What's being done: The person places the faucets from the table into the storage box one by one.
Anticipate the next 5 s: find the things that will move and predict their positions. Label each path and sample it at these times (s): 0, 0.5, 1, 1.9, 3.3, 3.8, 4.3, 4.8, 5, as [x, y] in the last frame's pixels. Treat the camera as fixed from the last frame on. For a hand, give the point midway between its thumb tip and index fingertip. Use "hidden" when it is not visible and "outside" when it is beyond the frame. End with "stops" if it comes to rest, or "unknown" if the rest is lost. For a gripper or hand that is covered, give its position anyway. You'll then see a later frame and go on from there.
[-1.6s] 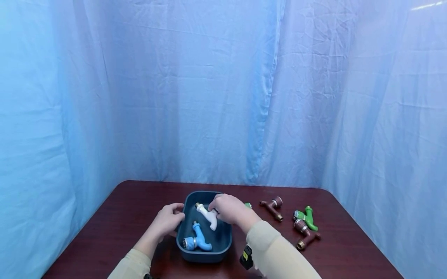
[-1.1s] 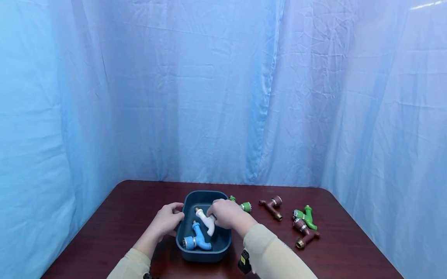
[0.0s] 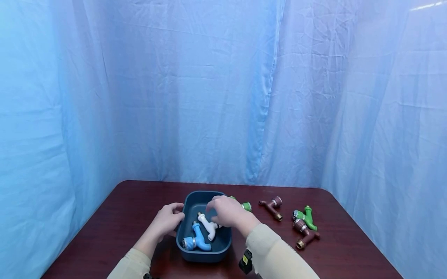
right hand: [212, 215] [217, 208] [225, 200] [245, 189] [250, 189] [246, 195] [243, 201] [242, 208] [242, 209]

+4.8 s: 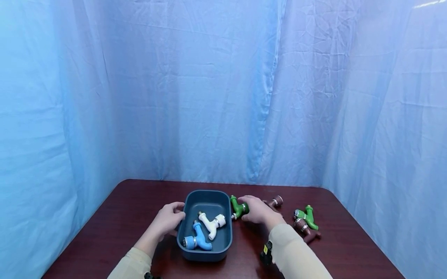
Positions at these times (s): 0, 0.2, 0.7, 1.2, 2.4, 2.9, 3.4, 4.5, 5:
green faucet: [239, 208] [239, 208] [239, 209] [240, 211] [240, 212] [242, 208] [244, 203] [247, 195] [245, 196]
right hand: [243, 207] [243, 209] [243, 210] [245, 211] [246, 212] [248, 208] [249, 202] [252, 196] [249, 197]

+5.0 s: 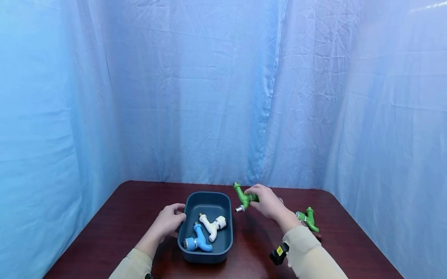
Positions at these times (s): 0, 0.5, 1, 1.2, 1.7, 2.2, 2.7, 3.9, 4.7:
green faucet: [245, 198] [239, 200] [233, 203] [230, 205] [224, 209] [219, 217] [214, 226] [212, 238] [214, 238]
right hand: [250, 198] [244, 200] [237, 202] [235, 204] [229, 208] [224, 215] [219, 223] [219, 227] unknown

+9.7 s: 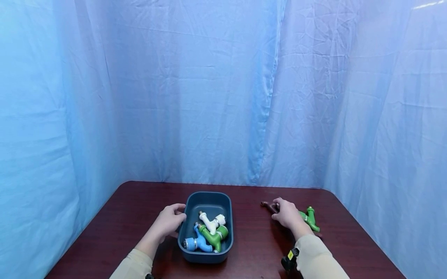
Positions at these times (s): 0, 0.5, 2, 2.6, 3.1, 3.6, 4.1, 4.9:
brown faucet: [272, 208] [273, 207] [272, 204] [271, 197] [268, 192] [265, 187] [257, 185] [239, 184]
right hand: [276, 208] [276, 209] [276, 205] [275, 198] [273, 193] [270, 189] [262, 188] [245, 188]

